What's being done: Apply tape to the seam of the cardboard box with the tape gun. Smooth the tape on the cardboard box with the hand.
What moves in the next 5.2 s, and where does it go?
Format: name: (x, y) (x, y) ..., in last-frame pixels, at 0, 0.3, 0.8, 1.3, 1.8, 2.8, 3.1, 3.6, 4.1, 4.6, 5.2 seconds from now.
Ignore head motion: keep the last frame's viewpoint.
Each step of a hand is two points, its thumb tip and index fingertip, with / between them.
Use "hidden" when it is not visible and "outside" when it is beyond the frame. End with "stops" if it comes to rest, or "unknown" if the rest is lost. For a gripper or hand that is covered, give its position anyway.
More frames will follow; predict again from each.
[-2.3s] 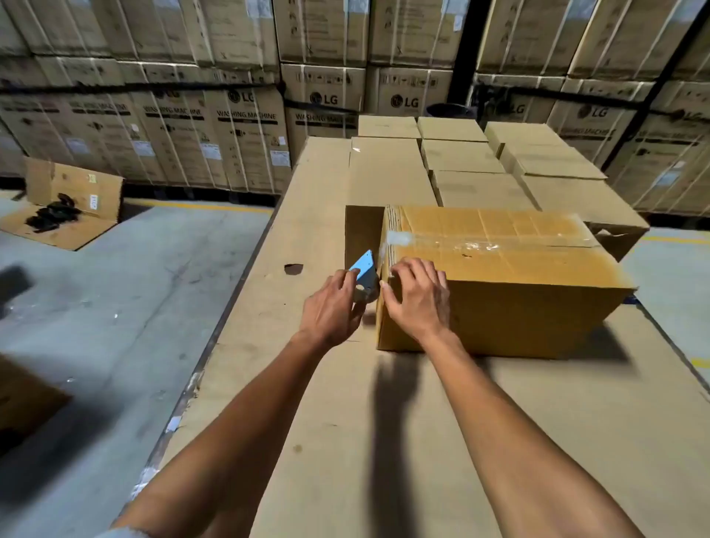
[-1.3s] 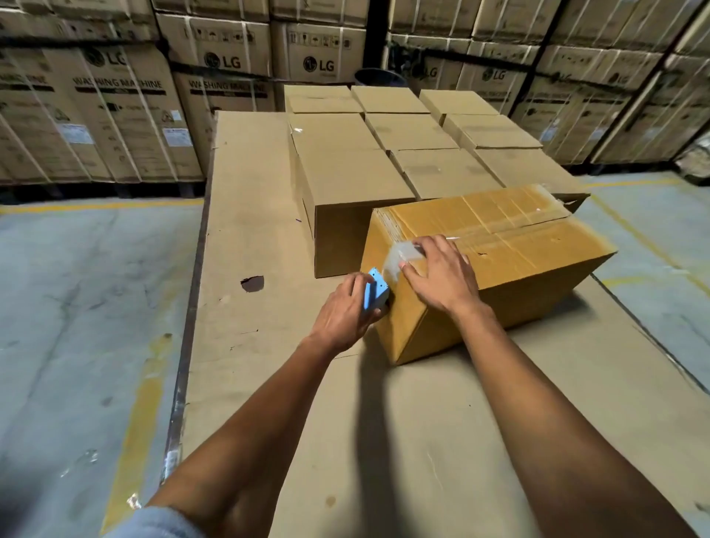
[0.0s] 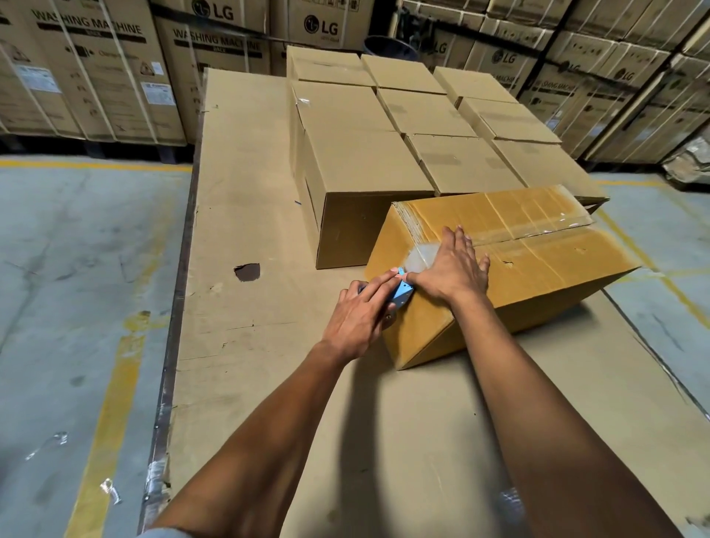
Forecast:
blue tape dispenser with tape roll: (394, 293) (395, 294) (394, 297) (370, 315) (364, 321) (329, 368) (325, 369) (312, 351) (324, 353) stops
left hand: (392, 304)/(396, 273) (391, 301)/(395, 274) (391, 304)/(397, 275) (367, 321)/(370, 296) (360, 298)/(363, 281) (329, 338)/(325, 344) (330, 336)/(324, 340) (316, 322)/(314, 330) (348, 290)/(340, 275) (428, 251)/(395, 266) (414, 250)/(405, 266)
right hand: (401, 272)/(450, 225) (400, 272)/(449, 224) (398, 275)/(449, 226) (399, 283)/(446, 226) (400, 267)/(446, 226) (398, 267)/(432, 220) (353, 378)/(336, 318) (327, 359)/(331, 333) (359, 272)/(358, 238) (435, 249)/(467, 229) (432, 245)/(465, 227)

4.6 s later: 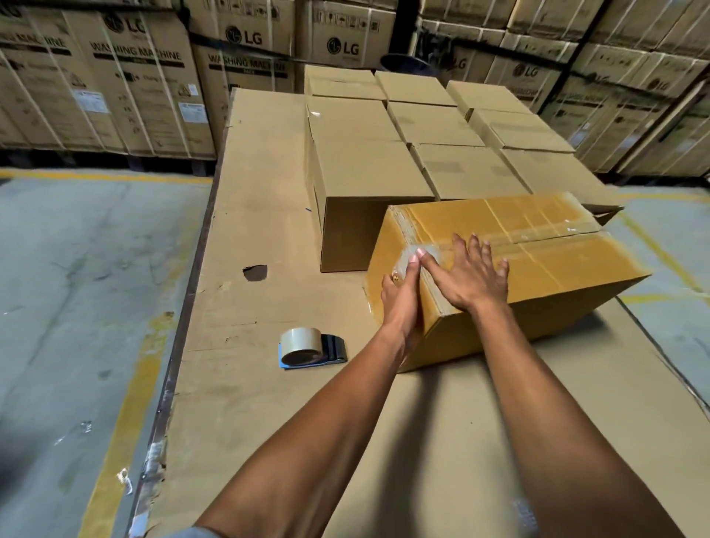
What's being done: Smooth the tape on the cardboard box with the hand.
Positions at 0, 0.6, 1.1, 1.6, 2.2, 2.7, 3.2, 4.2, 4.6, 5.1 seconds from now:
left hand: (417, 252)/(392, 269) (407, 252)/(402, 269) (400, 261)/(398, 268) (397, 266)/(394, 262) (390, 267)/(391, 264) (392, 268)/(389, 265) (393, 250)/(393, 269) (402, 262)/(397, 271) (395, 281)/(398, 271) (408, 261)/(402, 269)
right hand: (424, 250)/(460, 232) (421, 245)/(459, 230) (432, 244)/(457, 232) (434, 243)/(454, 237) (431, 241)/(453, 236) (431, 244)/(449, 234) (423, 241)/(450, 233) (429, 247)/(460, 234) (445, 252)/(451, 234) (432, 251)/(452, 234)

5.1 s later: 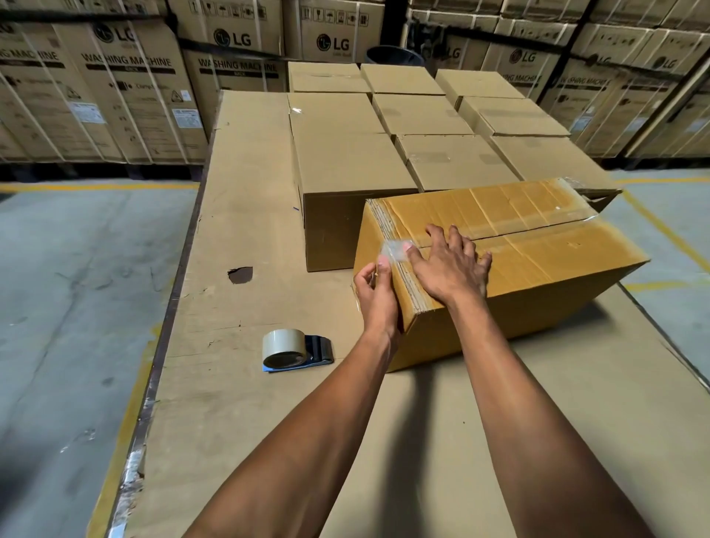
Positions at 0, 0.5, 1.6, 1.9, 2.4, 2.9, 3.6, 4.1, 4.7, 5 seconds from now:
left hand: (385, 256)/(383, 265) (379, 236)/(377, 260) (381, 253)/(382, 268) (378, 271)/(377, 278) (340, 262)/(333, 256) (299, 329)/(288, 308) (301, 361)/(293, 333) (294, 356)/(285, 328) (296, 365)/(282, 333) (297, 364)/(282, 334)
right hand: (409, 244)/(432, 226) (395, 234)/(442, 227) (402, 236)/(439, 227) (425, 244)/(436, 223) (400, 246)/(387, 233) (335, 329)/(324, 310) (328, 363)/(326, 336) (333, 345)/(323, 335) (333, 345)/(332, 336) (328, 339)/(327, 340)

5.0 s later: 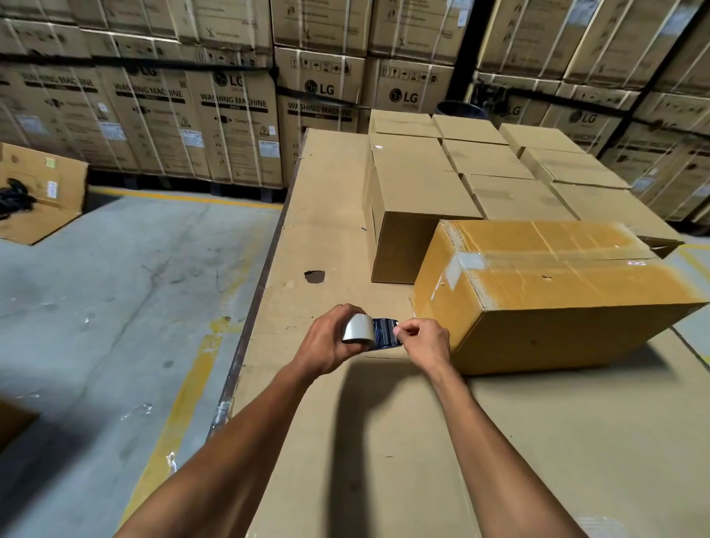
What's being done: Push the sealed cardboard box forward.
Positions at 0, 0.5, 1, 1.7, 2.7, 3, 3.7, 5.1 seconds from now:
blue tape dispenser with tape roll: (369, 332) (367, 332) (366, 330) (370, 330) (370, 324) (370, 324) (364, 317) (356, 334)
left hand: (372, 345)/(363, 318) (369, 344)/(360, 318) (371, 342)/(358, 316) (371, 332)/(364, 313) (388, 323)/(366, 303) (383, 322)/(366, 304) (369, 325)/(362, 300) (357, 334)/(354, 312)
right hand: (397, 330)/(396, 332) (391, 330)/(394, 333) (397, 327)/(395, 328) (405, 320)/(397, 319) (406, 301)/(405, 299) (404, 298)/(405, 301) (404, 307)/(395, 308) (390, 332)/(384, 325)

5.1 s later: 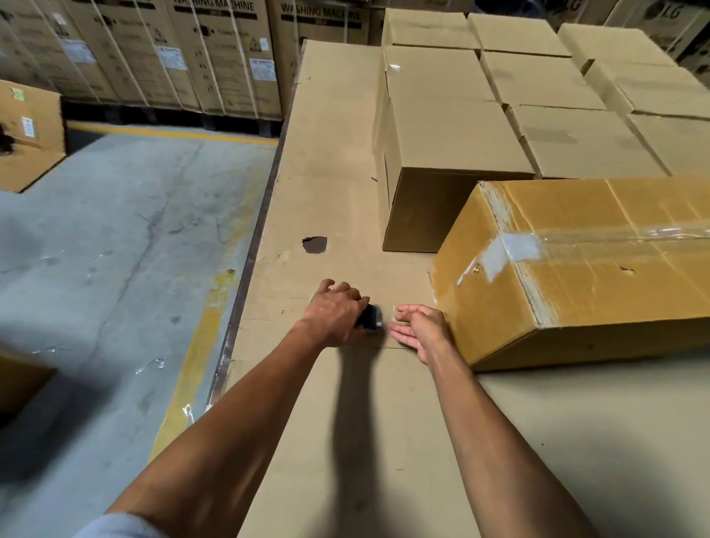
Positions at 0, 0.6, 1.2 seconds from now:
blue tape dispenser with tape roll: (364, 318) (328, 307) (328, 307)
left hand: (364, 324)/(362, 296) (393, 312)/(390, 280) (570, 336)/(577, 285)
right hand: (405, 322)/(397, 313) (426, 294)/(412, 286) (623, 342)/(633, 292)

